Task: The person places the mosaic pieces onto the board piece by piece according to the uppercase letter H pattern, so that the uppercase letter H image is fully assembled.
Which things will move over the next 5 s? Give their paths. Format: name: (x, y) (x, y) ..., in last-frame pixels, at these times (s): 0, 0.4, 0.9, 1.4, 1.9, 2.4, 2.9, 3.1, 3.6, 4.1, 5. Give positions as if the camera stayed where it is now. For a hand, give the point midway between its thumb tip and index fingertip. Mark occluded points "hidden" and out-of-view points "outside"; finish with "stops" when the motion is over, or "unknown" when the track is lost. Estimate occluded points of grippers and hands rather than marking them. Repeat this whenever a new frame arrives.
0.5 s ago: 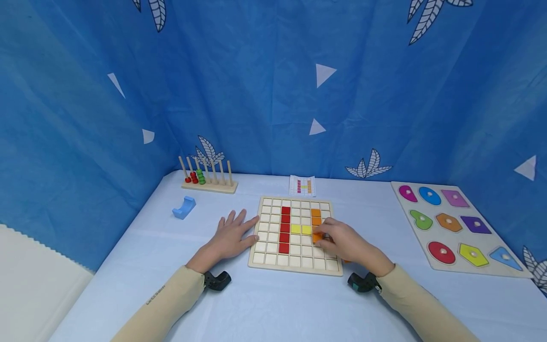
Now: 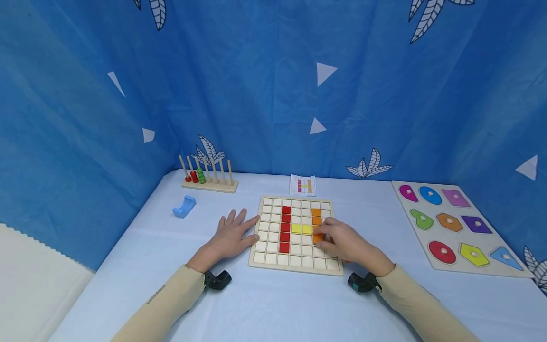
right hand: (315, 243) (315, 243) (317, 243) (331, 242) (340, 246) (342, 251) (342, 254) (342, 257) (342, 259) stops

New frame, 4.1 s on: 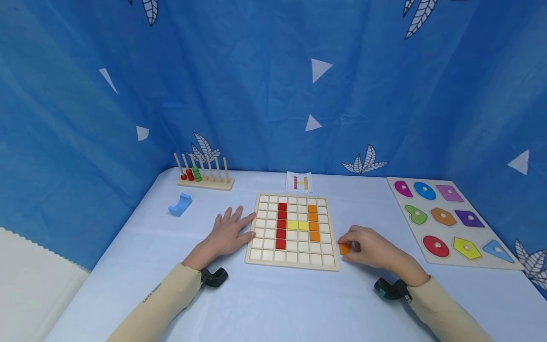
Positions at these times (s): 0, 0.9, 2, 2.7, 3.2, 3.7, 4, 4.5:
orange square tile: (344, 249) (344, 248) (344, 248) (341, 240) (326, 241) (318, 242) stops
right hand: (341, 254) (342, 255) (341, 253) (338, 246) (322, 246) (314, 248) stops

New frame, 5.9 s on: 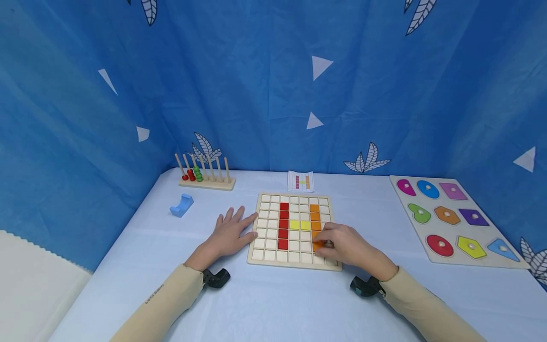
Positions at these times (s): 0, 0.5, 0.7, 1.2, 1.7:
right hand: (313, 251) (316, 251) (316, 252) (322, 251) (332, 250)

